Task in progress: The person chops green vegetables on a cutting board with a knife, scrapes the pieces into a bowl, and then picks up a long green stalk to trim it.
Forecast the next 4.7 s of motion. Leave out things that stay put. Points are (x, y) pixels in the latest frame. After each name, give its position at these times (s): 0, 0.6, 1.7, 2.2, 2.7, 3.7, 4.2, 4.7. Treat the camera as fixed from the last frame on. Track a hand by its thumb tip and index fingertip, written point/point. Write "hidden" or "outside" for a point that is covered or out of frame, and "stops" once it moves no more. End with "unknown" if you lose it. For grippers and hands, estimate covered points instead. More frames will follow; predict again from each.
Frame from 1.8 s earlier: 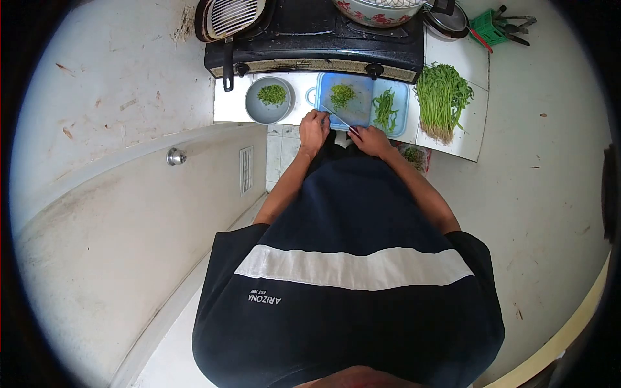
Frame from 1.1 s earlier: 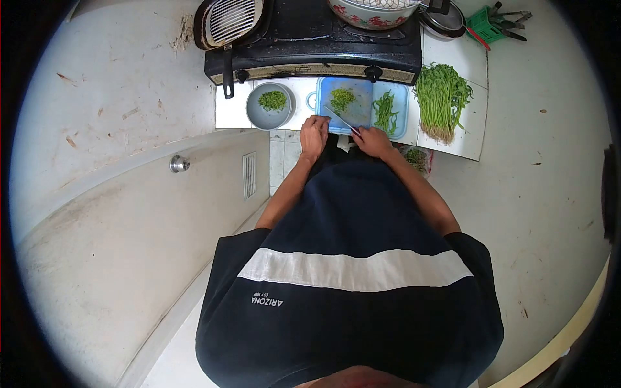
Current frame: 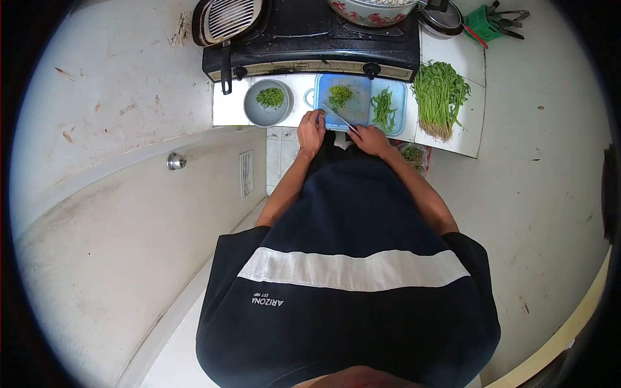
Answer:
left hand: (322, 116)/(323, 114) (323, 120)/(325, 116) (323, 122)/(325, 119) (321, 118)/(323, 115) (323, 124)/(324, 119) (320, 129)/(324, 121) (321, 130)/(324, 120) (324, 132)/(326, 119)

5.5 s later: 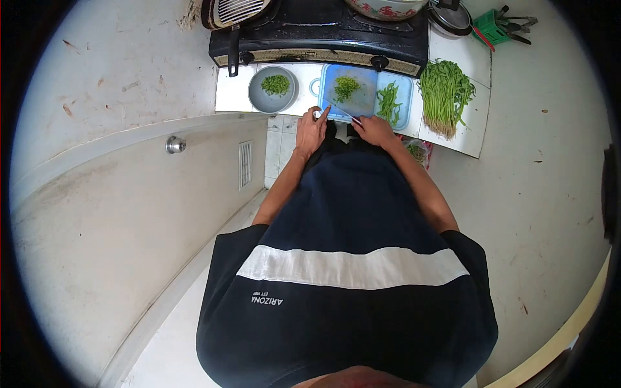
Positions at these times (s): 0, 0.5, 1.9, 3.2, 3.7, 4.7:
small kitchen knife with red handle: (349, 114) (348, 116) (350, 115) (351, 109) (346, 114) (359, 103)
left hand: (325, 123)/(330, 108) (326, 124)/(330, 107) (322, 125)/(330, 106) (319, 129)/(329, 107) (326, 129)/(327, 106) (338, 95)/(352, 81)
right hand: (353, 125)/(363, 125) (351, 124)/(360, 124) (354, 124)/(364, 124) (358, 120)/(367, 121) (351, 125)/(360, 125) (361, 115)/(370, 115)

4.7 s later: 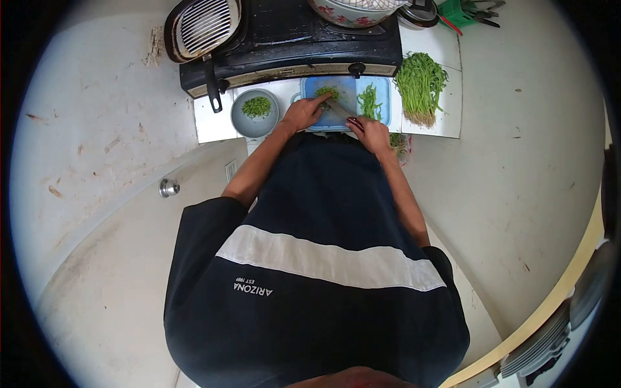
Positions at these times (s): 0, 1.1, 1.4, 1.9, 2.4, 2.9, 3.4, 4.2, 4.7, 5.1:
small kitchen knife with red handle: (344, 113) (333, 120) (335, 105) (338, 105) (351, 118) (393, 135) (404, 141) (402, 141) (402, 135) (409, 118)
left hand: (322, 109)/(334, 94) (303, 105)/(307, 90) (300, 104)/(306, 90) (316, 113)/(329, 97) (318, 105)/(327, 92) (365, 116)/(373, 113) (370, 123)/(376, 123) (383, 118)/(386, 116) (388, 104)/(388, 101) (389, 106)/(390, 103)
right hand: (348, 125)/(356, 123) (342, 130)/(349, 124) (344, 115)/(350, 110) (345, 115)/(353, 110) (353, 130)/(361, 128) (392, 148)/(396, 149) (404, 154)/(406, 156) (401, 151)/(403, 153) (401, 146)/(402, 147) (404, 129)/(403, 131)

